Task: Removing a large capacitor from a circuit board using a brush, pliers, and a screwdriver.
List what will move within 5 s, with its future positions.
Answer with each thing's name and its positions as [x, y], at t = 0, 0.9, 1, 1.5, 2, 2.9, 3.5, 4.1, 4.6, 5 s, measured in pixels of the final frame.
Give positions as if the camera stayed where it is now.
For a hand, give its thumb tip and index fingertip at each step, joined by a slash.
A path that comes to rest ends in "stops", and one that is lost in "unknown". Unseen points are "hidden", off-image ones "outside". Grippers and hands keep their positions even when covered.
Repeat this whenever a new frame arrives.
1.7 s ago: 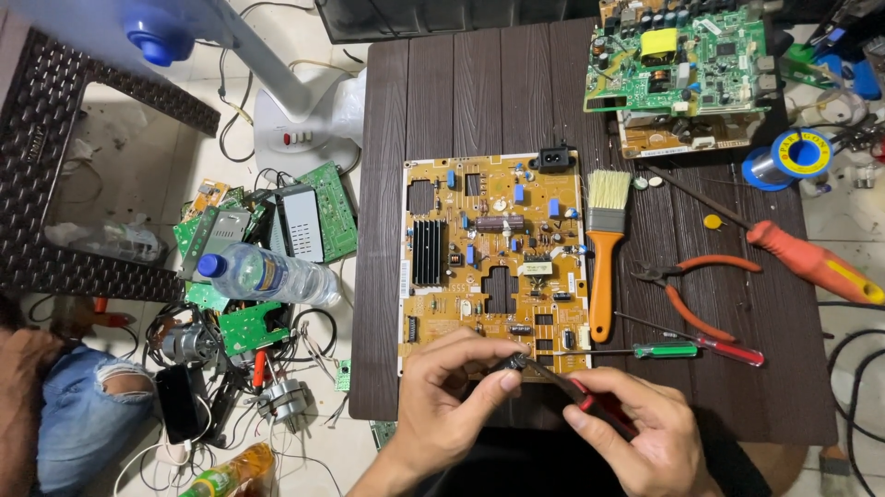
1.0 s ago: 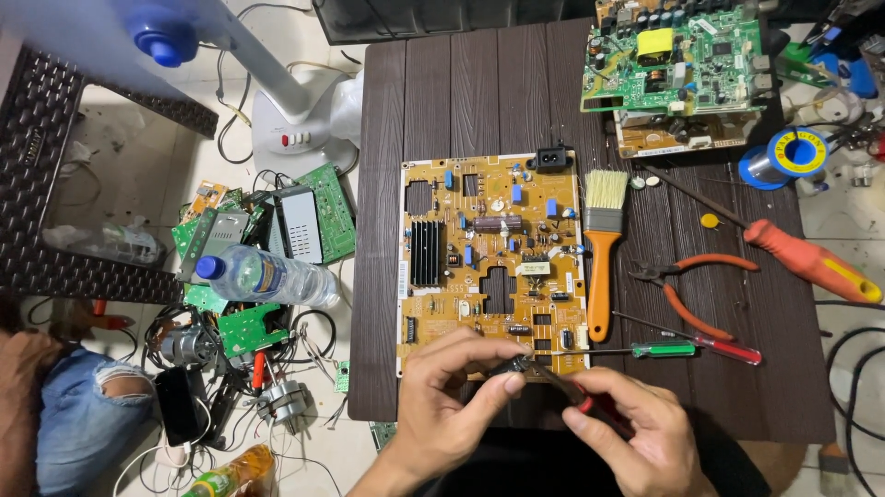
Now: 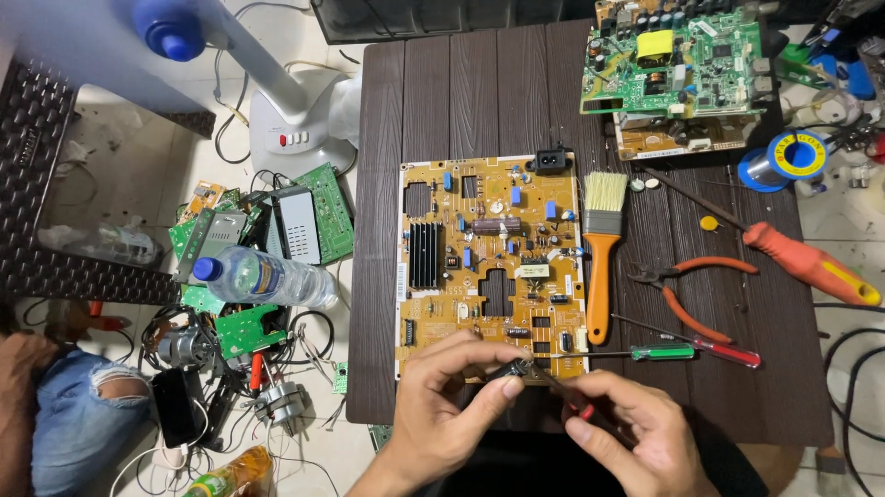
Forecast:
right hand: [571, 425]/[560, 396] [577, 426]/[566, 400] [578, 430]/[566, 394] [577, 411]/[580, 380] [572, 419]/[571, 386] [574, 411]/[574, 374] [575, 420]/[571, 387] [571, 424]/[569, 393] [571, 417]/[573, 384] [569, 420]/[574, 385]

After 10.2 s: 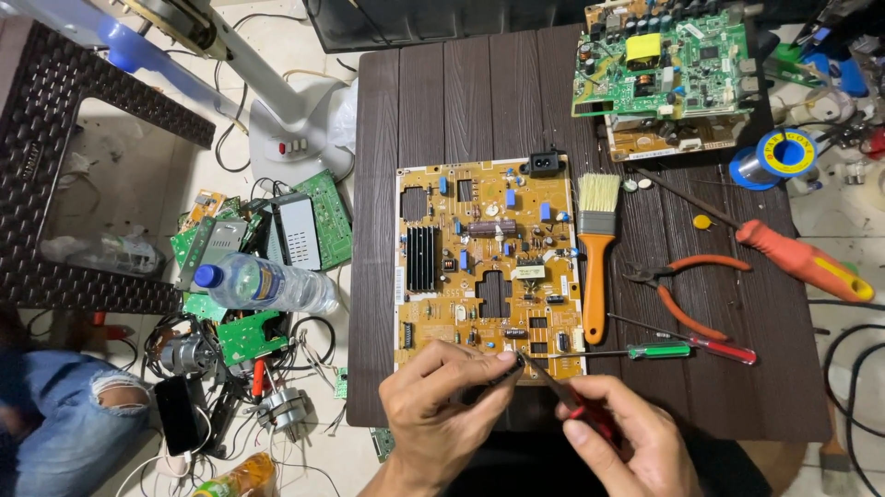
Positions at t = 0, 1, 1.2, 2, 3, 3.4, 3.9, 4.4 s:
black cylindrical capacitor: [506, 370] [503, 355] [503, 355] [504, 356] [506, 356] [505, 352] [513, 355] [513, 358]
left hand: [517, 369]/[506, 355] [508, 364]/[507, 337] [506, 363]/[507, 339] [510, 366]/[509, 341] [511, 363]/[510, 341] [517, 362]/[510, 338] [524, 362]/[522, 337] [521, 364]/[524, 341]
right hand: [570, 427]/[563, 392] [573, 421]/[571, 381] [574, 420]/[573, 381] [575, 421]/[571, 385] [576, 422]/[563, 389] [571, 416]/[572, 381] [573, 412]/[570, 369] [569, 410]/[573, 370]

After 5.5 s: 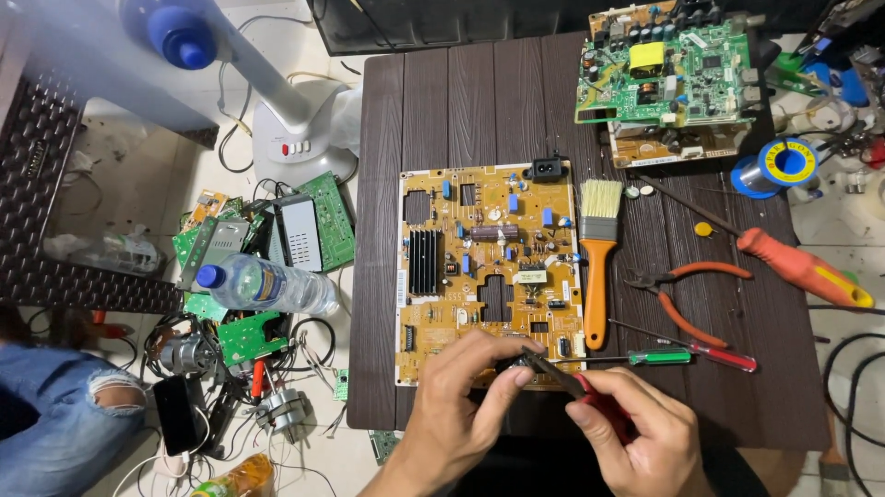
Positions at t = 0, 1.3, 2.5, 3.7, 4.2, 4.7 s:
red-handled needle-nose pliers: [584, 392] [585, 392] [579, 393] [584, 396] [588, 390] [603, 376]
right hand: [572, 407]/[580, 379] [575, 407]/[571, 379] [571, 408]/[570, 390] [577, 410]/[575, 390] [583, 406]/[582, 384] [597, 397]/[596, 359]

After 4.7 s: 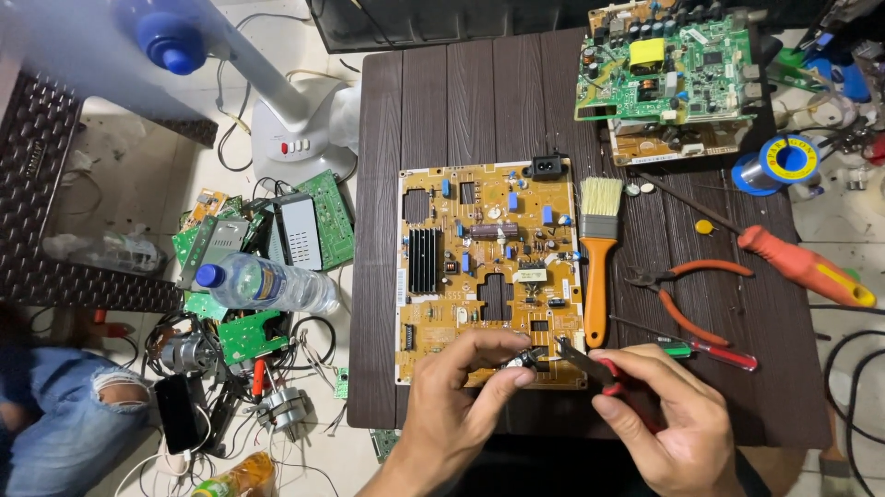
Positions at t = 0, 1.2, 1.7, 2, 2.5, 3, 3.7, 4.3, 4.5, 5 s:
black cylindrical capacitor: [520, 360] [527, 382] [530, 377] [525, 361] [515, 352] [523, 361] [526, 359] [525, 365] stops
red-handled needle-nose pliers: [604, 374] [607, 394] [608, 391] [616, 380] [619, 390] [609, 390] [600, 385] stops
green-handled screwdriver: [642, 351] [623, 346] [631, 345] stops
left hand: [529, 372]/[523, 346] [531, 382]/[542, 370] [532, 378]/[541, 363] [529, 366]/[537, 335] [527, 363]/[528, 338] [535, 373]/[533, 347] [531, 370]/[537, 341] [537, 374]/[540, 346] stops
right hand: [598, 396]/[597, 357] [601, 414]/[590, 366] [600, 410]/[592, 365] [613, 403]/[610, 352] [619, 414]/[610, 372] [614, 416]/[596, 369] [598, 404]/[591, 367] stops

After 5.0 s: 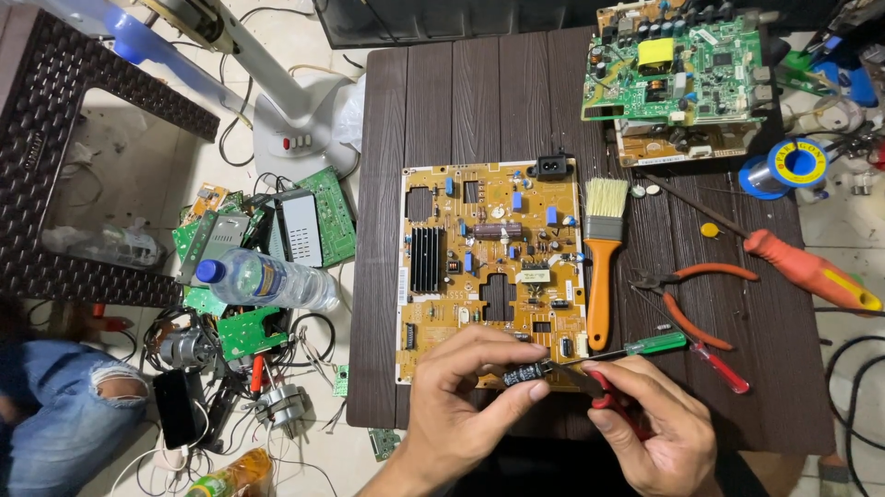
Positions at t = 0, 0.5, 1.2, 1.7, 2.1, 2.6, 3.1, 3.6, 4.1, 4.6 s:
black cylindrical capacitor: [527, 373] [526, 374] [525, 374] [527, 374] [517, 369] [515, 376] [535, 403] [545, 408] [545, 407] [536, 396]
red-handled needle-nose pliers: [600, 391] [602, 391] [601, 389] [602, 393] [611, 389] [601, 394] [614, 403] stops
left hand: [545, 383]/[540, 353] [545, 382]/[539, 352] [543, 382]/[538, 350] [547, 384]/[542, 354] [545, 377]/[534, 353] [543, 388]/[532, 355] [559, 419]/[555, 379] [564, 422]/[567, 396] [560, 418]/[566, 397] [554, 405]/[545, 372]
right hand: [594, 409]/[594, 367] [593, 406]/[599, 364] [593, 405]/[603, 362] [594, 411]/[597, 366] [607, 407]/[603, 367] [597, 416]/[594, 366] [606, 425]/[607, 370] [603, 424]/[609, 372] [603, 416]/[613, 373] [609, 417]/[621, 370]

